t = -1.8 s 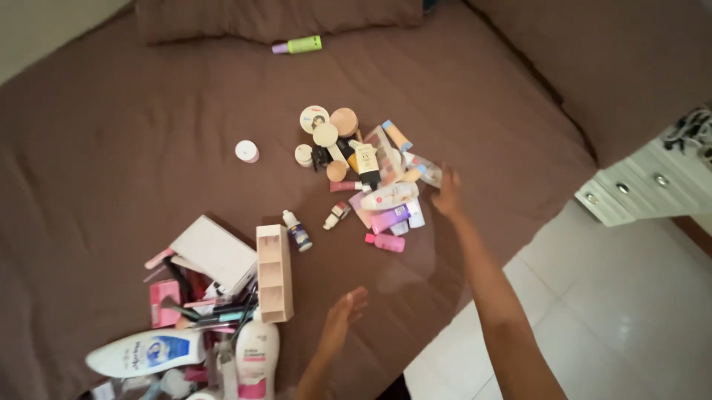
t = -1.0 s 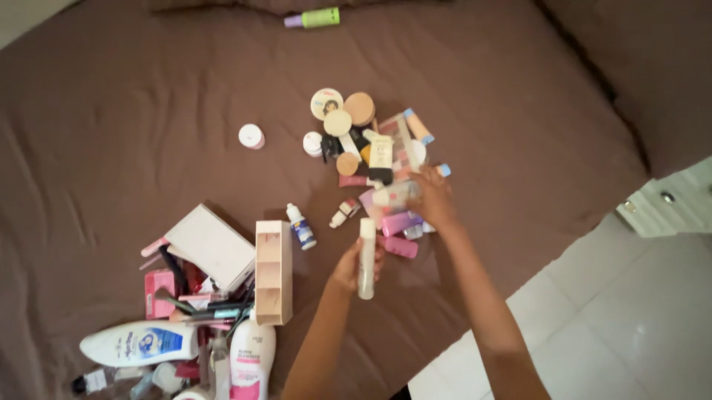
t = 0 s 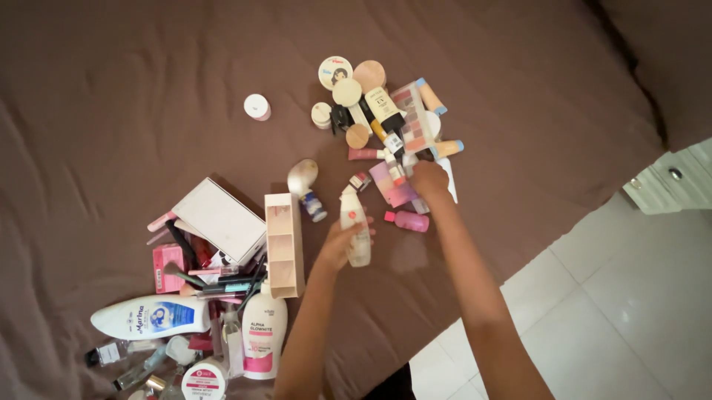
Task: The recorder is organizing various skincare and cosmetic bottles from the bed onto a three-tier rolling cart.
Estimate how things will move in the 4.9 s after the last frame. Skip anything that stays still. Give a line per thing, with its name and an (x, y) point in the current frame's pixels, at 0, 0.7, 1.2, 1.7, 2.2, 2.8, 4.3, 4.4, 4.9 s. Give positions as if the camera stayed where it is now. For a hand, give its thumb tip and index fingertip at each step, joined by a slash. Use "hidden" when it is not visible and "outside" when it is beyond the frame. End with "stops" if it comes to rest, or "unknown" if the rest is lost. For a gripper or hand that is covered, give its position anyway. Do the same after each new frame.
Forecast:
yellow spray bottle with black cap: (378, 130) (378, 130) (387, 123) (308, 200) (311, 210) (361, 235) outside outside outside
white spray bottle with black label: (448, 181) (448, 181) (448, 181) (448, 181) (452, 177) (419, 257) outside outside outside
clear baby oil bottle with white cap: (355, 228) (342, 212) (332, 210) (332, 210) (332, 210) (332, 210) hidden hidden hidden
left hand: (362, 221)/(364, 206) (346, 211)/(336, 190) (349, 190)/(333, 173) (312, 193)/(325, 191) (304, 200)/(322, 201) (357, 226)/(369, 228) outside outside outside
right hand: (410, 169)/(416, 166) (394, 143)/(394, 132) (385, 146)/(398, 151) (419, 160)/(424, 150) (438, 197)/(458, 177) (415, 299)/(418, 255) outside outside outside

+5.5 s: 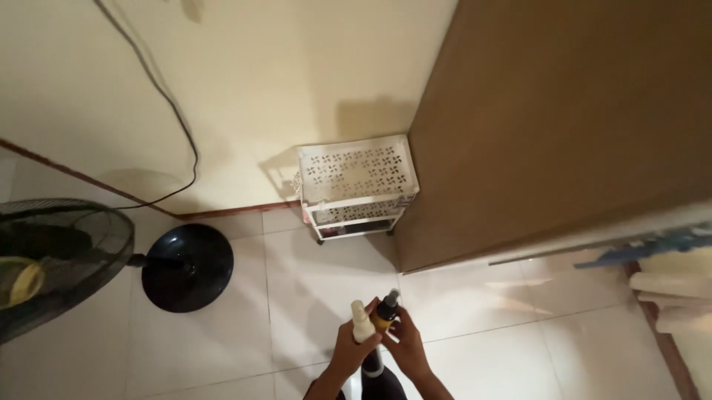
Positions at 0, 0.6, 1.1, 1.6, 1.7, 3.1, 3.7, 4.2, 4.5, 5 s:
yellow spray bottle with black cap: (384, 314) (367, 210) (366, 199) (365, 192) (368, 184) (371, 184) (361, 204) (361, 204) hidden hidden
white spray bottle with black label: (364, 328) (360, 215) (356, 207) (357, 187) (357, 180) (363, 187) (355, 204) (355, 204) hidden hidden
left hand: (381, 336)/(376, 300) (368, 224)/(359, 208) (367, 202)/(357, 179) (366, 170)/(358, 160) (364, 165)/(355, 154) (369, 169)/(367, 160) (366, 188)/(355, 171) (343, 242)/(336, 214) (355, 244)/(351, 216) (337, 298)/(314, 256)
right hand: (376, 334)/(386, 305) (370, 223)/(374, 208) (370, 190)/(376, 183) (368, 169)/(376, 158) (371, 165)/(378, 157) (379, 167)/(382, 158) (355, 214)/(363, 190) (335, 251)/(338, 220) (340, 256)/(353, 219) (315, 327)/(324, 257)

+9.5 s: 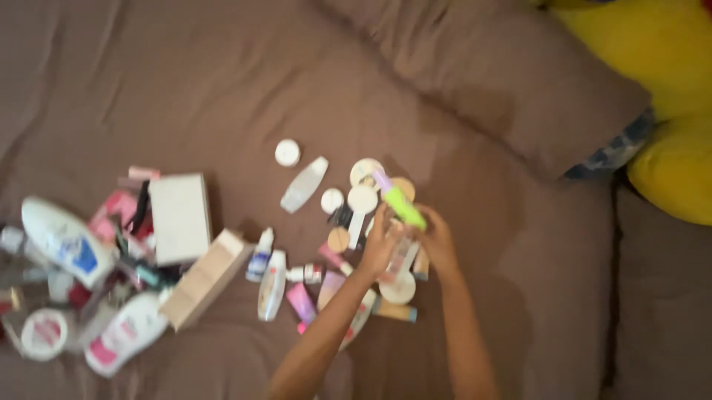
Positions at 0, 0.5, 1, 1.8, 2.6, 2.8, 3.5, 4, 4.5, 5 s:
lime green bottle with purple cap: (400, 202) (256, 332) (231, 370) (223, 366) (269, 391) outside outside outside outside outside
clear baby oil bottle with white cap: (271, 286) (271, 286) (271, 286) (275, 283) (297, 346) (304, 355) hidden hidden hidden hidden
large translucent white baby bottle: (304, 184) (304, 184) (292, 190) (241, 341) (294, 373) (300, 387) outside outside outside outside
clear bottle with pink flower label: (358, 318) (358, 318) (358, 318) (358, 318) (364, 315) (366, 315) (313, 394) (320, 377) (325, 365) (325, 365)
left hand: (400, 225)/(392, 207) (266, 313)/(266, 312) (245, 350)/(245, 346) (230, 354)/(234, 335) (279, 382)/(287, 349) (283, 396)/(295, 360) outside outside outside outside
right hand: (408, 228)/(410, 212) (317, 245)/(318, 251) (284, 205)/(284, 197) (259, 299)/(281, 282) (341, 326)/(359, 331) (351, 330)/(356, 326) outside outside outside outside

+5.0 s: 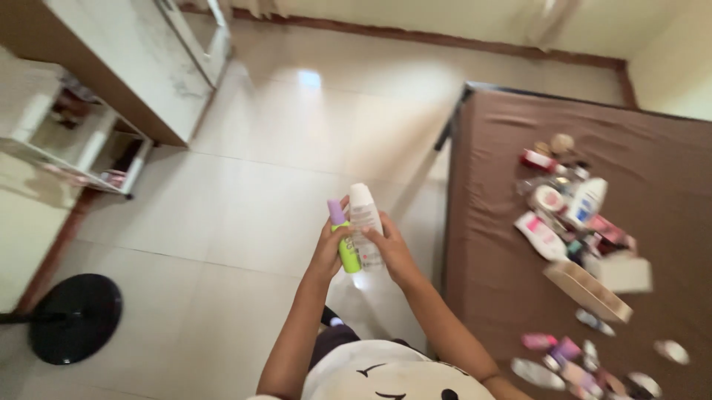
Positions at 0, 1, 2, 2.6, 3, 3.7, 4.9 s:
lime green bottle with purple cap: (344, 238) (183, 124) (60, 110) (102, 142) (104, 153) (84, 149) (64, 143)
clear baby oil bottle with white cap: hidden hidden hidden hidden (105, 142) (91, 141) (65, 135)
large translucent white baby bottle: (367, 227) (161, 79) (7, 54) (76, 116) (78, 124) (74, 128) (46, 129)
left hand: (353, 233)/(349, 201) (173, 102)/(177, 92) (41, 90)/(40, 100) (90, 130)/(88, 135) (96, 142)/(95, 146) (89, 138)/(79, 138) (66, 134)/(54, 135)
right hand: (365, 228)/(362, 212) (181, 92)/(183, 93) (38, 72)/(40, 79) (102, 132)/(109, 133) (95, 133)/(95, 136) (70, 132)/(58, 121) (69, 133)/(58, 133)

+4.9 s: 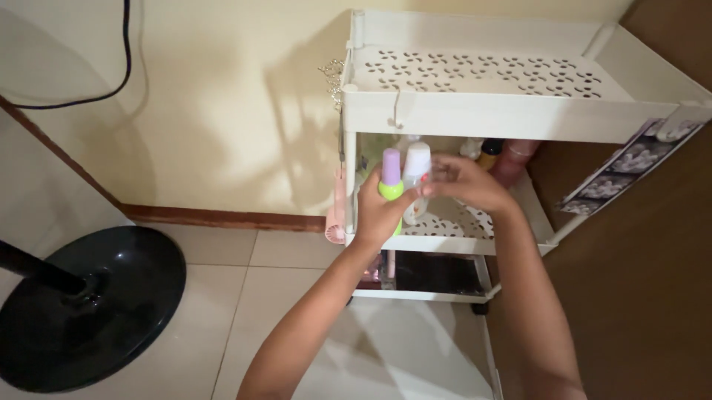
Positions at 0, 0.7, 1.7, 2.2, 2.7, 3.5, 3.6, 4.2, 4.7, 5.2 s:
lime green bottle with purple cap: (390, 191) (394, 162) (458, 175) (444, 165) stops
clear baby oil bottle with white cap: (416, 182) (424, 159) (424, 157) (425, 158) (420, 154) (396, 159) (397, 159) (395, 155) (393, 157) (377, 165)
left hand: (419, 189)/(403, 166) (405, 173)/(392, 155) (460, 203)/(431, 151) (426, 165)/(425, 128) (401, 156)/(413, 132) (392, 153)/(392, 135) (394, 153)/(395, 135) (382, 166)/(389, 128) (387, 181)/(378, 135) (491, 355)/(464, 277)
right hand: (425, 191)/(417, 167) (425, 155)/(440, 132) (460, 154)/(469, 140) (451, 146)/(458, 129) (429, 161)/(437, 124) (417, 155)/(420, 138) (407, 169)/(412, 155) (391, 159)/(404, 154) (396, 174)/(405, 154) (435, 185)/(440, 158)

